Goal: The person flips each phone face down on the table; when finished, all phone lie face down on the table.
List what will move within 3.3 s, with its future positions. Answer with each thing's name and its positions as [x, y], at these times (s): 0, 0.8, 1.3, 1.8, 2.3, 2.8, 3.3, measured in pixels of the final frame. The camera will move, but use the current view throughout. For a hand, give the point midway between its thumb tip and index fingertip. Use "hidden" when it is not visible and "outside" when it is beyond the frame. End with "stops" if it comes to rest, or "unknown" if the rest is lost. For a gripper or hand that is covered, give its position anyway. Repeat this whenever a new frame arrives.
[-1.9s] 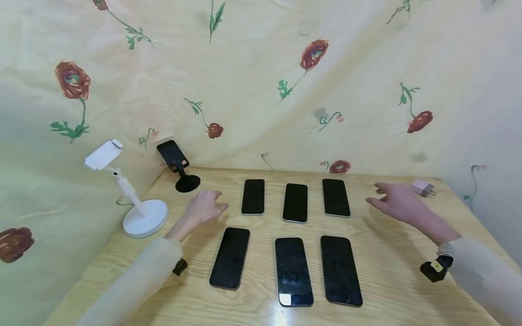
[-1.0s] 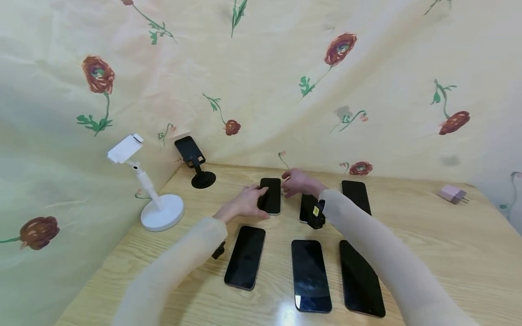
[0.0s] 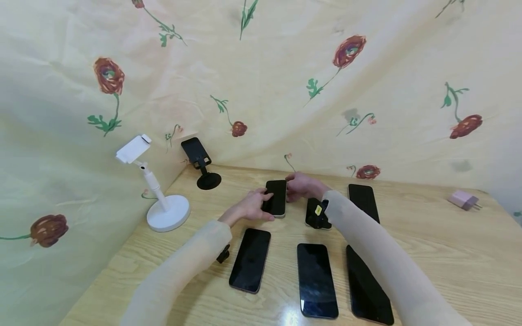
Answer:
white phone: [275, 198] [274, 191] [273, 190] [270, 192] [266, 193] [265, 194] [262, 194]
left hand: [282, 205] [283, 199] [282, 196] [278, 194] [275, 194] [273, 194] [268, 195]
right hand: [295, 185] [290, 181] [284, 185] [279, 186] [275, 187] [274, 189] [271, 194]

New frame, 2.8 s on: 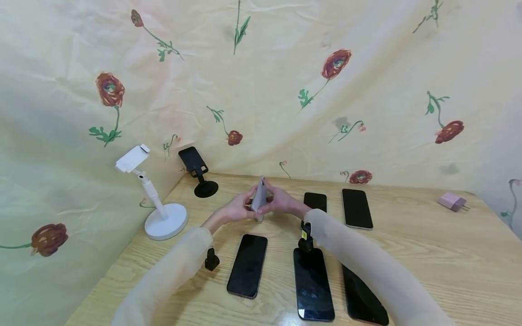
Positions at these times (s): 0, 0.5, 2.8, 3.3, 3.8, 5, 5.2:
white phone: [315, 204] [315, 204] [315, 204] [315, 204] [325, 213] stops
left hand: [268, 199] [263, 201] [284, 206] [320, 220] [321, 220] [322, 217] [322, 216]
right hand: [269, 194] [266, 199] [328, 192] [337, 198] [335, 199] [334, 194] [333, 193]

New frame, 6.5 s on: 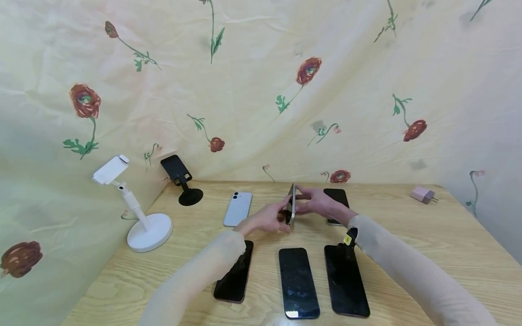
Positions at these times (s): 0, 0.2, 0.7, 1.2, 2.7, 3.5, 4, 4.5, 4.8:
white phone: [292, 205] [291, 205] [288, 205] [286, 207] [282, 208] [281, 209] stops
left hand: [300, 211] [300, 210] [297, 210] [296, 209] [290, 211] [289, 215] [286, 218] stops
right hand: [303, 196] [302, 196] [299, 196] [296, 197] [292, 205] [291, 211] [293, 215] stops

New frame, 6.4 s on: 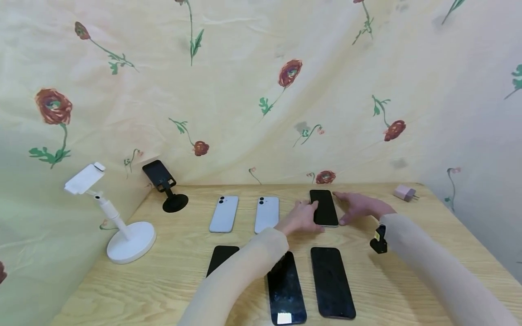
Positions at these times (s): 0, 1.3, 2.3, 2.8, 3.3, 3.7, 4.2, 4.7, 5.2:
white phone: [324, 207] [324, 208] [320, 202] [318, 201] [314, 200] [311, 200] [312, 202] stops
left hand: [330, 214] [328, 215] [329, 208] [325, 207] [322, 207] [322, 207] [322, 209] stops
right hand: [344, 208] [341, 207] [335, 196] [329, 195] [323, 195] [320, 196] [318, 198] [318, 203] [321, 207]

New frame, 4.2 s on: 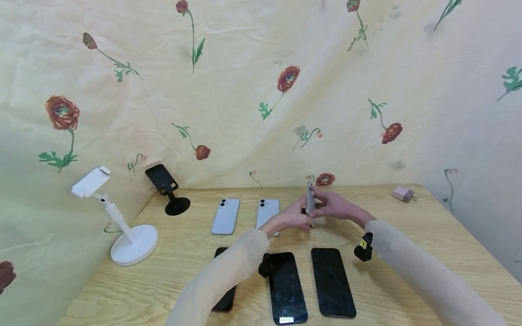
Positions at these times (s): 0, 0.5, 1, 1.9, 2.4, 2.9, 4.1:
white phone: [311, 203] [310, 205] [311, 206] [311, 208] [312, 210] [312, 211] [301, 213]
left hand: [321, 210] [320, 210] [320, 213] [315, 215] [311, 216] [314, 219] [225, 258]
right hand: [318, 199] [318, 205] [320, 209] [322, 213] [323, 215] [324, 215] [287, 223]

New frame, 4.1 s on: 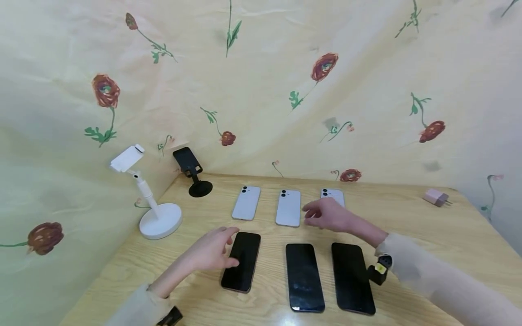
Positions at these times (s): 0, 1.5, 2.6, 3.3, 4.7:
left hand: [248, 246] [252, 271] [251, 273] [253, 269] [246, 260]
right hand: [312, 217] [264, 241] [267, 240] [267, 237] [250, 236]

